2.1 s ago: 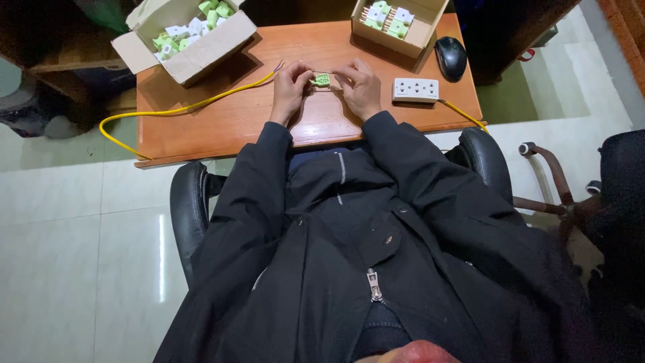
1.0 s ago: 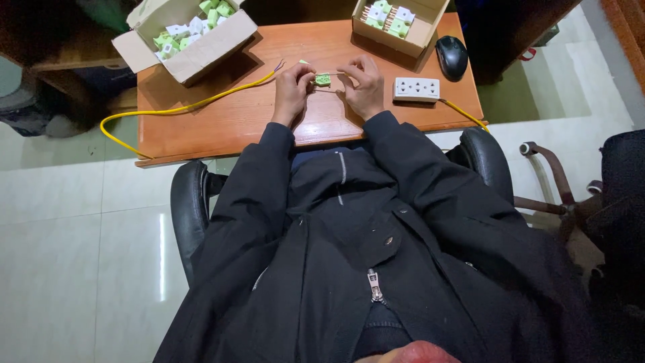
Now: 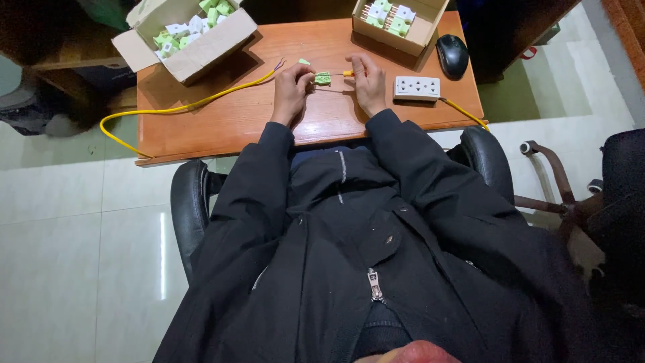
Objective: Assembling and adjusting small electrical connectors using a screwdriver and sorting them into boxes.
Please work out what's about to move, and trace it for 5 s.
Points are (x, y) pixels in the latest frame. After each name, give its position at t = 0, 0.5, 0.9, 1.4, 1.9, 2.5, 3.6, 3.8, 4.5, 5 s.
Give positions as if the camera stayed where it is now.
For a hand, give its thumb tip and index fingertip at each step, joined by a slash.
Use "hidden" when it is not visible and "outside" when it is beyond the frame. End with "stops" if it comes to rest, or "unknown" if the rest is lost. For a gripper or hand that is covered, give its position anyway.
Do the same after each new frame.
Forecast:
right hand: (353, 57)/(344, 59) (351, 60)/(341, 58) (356, 59)/(346, 59) (352, 60)/(342, 60) (351, 61)/(346, 57) (353, 64)/(352, 42) (352, 62)/(352, 42) (353, 61)/(348, 48) (345, 67)/(347, 57) (330, 79)/(333, 70)

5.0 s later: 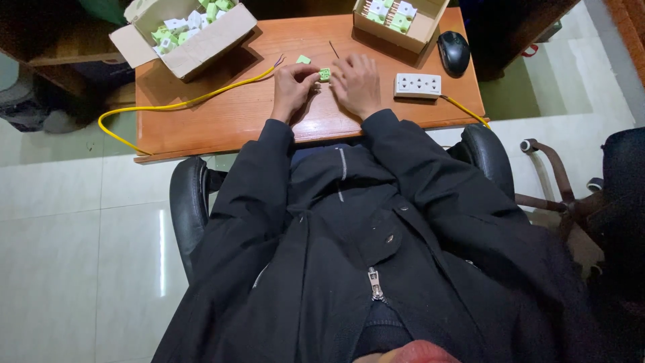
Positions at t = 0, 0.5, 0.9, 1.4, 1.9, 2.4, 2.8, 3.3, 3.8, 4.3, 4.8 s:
small brass plug pin: (319, 74) (324, 78) (323, 79) (324, 78) (320, 80) (324, 80) (326, 80) (327, 82) stops
left hand: (320, 73)/(321, 71) (311, 64)/(310, 60) (290, 65)/(292, 47) (299, 74)/(305, 65) (315, 81)/(320, 64) (321, 86)/(324, 67) (328, 85)/(326, 84) (326, 86)/(325, 84) (324, 82)/(324, 75) stops
right hand: (330, 75)/(333, 66) (325, 75)/(331, 79) (324, 77)/(330, 79) (324, 75)/(329, 79) (318, 80)/(321, 80) (325, 75)/(328, 80) (330, 75)/(329, 79) (331, 76)/(332, 84) (333, 75)/(334, 77) stops

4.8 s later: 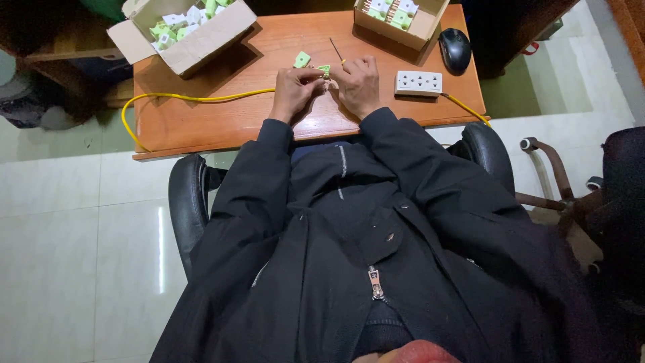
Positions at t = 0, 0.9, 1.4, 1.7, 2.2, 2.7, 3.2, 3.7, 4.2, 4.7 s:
right hand: (336, 70)/(333, 73) (335, 71)/(331, 72) (321, 78)/(326, 75) (325, 75)/(328, 78) stops

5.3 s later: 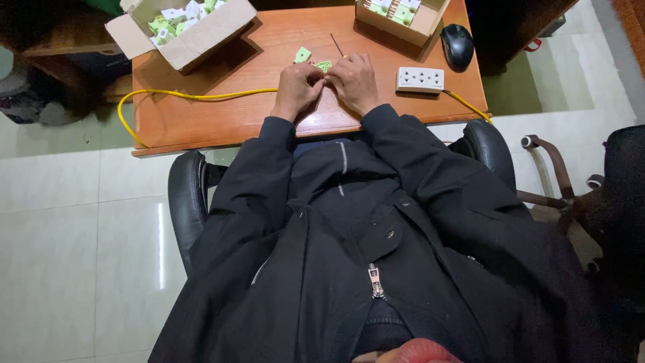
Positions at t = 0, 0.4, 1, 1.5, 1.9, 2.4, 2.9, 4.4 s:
yellow-handled screwdriver: (343, 55) (343, 55) (351, 53) (331, 57) (320, 62) hidden hidden hidden
left hand: (324, 78)/(325, 77) (323, 77)/(323, 76) (321, 73)/(319, 69) (321, 74)/(319, 72) (318, 74)/(318, 71) (317, 74)/(309, 84) (315, 75)/(318, 70) (313, 77)/(305, 81)
right hand: (323, 73)/(330, 76) (330, 68)/(329, 63) (357, 54)/(353, 50) (336, 47)/(335, 53) (322, 48)/(327, 57) (315, 62)/(316, 64) (316, 56)/(313, 52) (301, 61)/(303, 57)

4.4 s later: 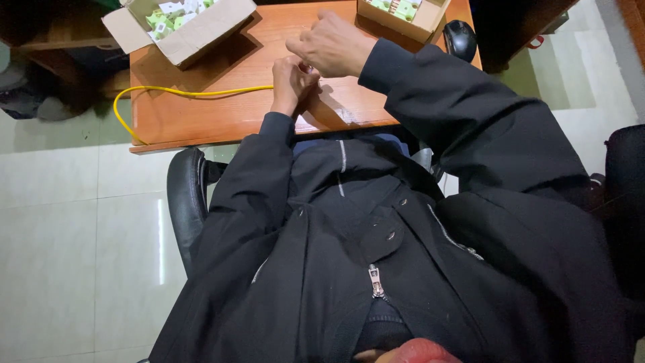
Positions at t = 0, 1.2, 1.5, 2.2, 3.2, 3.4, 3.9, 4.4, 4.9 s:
left hand: (313, 71)/(306, 75) (303, 66)/(303, 68) (301, 68)/(300, 74) (305, 56)/(298, 69) (302, 62)/(304, 69) (305, 61)/(303, 69) (304, 60)/(303, 66) (310, 52)/(296, 69) (307, 53)/(299, 73)
right hand: (302, 55)/(304, 51) (297, 52)/(303, 47) (292, 63)/(299, 48) (287, 50)/(289, 44) (292, 45)/(311, 38) (301, 44)/(305, 37) (297, 57)/(301, 39) (295, 51)/(293, 44) (288, 55)/(298, 41)

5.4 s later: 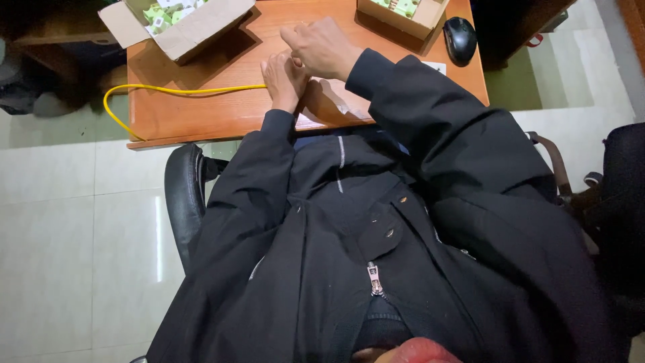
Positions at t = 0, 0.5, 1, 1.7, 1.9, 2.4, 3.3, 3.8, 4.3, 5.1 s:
yellow-handled screwdriver: hidden hidden hidden (328, 44) (330, 41) (334, 41) (323, 61) (327, 53) (328, 53) (323, 55)
small brass plug pin: hidden hidden (306, 57) (307, 50) (305, 45) (301, 37) (282, 31) (286, 34) (294, 36) (295, 38)
left hand: (298, 61)/(298, 72) (296, 63)/(296, 71) (305, 68)/(302, 61) (306, 60)/(299, 44) (302, 59)/(303, 53) (295, 57)/(296, 55) (283, 50)/(284, 45) (285, 53)/(287, 42) (296, 55)/(295, 47) (298, 56)/(295, 50)
right hand: (296, 53)/(296, 43) (291, 58)/(308, 51) (310, 10)/(321, 16) (312, 39)/(312, 47) (323, 32)/(314, 43) (304, 46)/(305, 40) (304, 64)/(300, 60) (307, 61)/(307, 53) (305, 65)/(309, 51) (309, 49)/(312, 52)

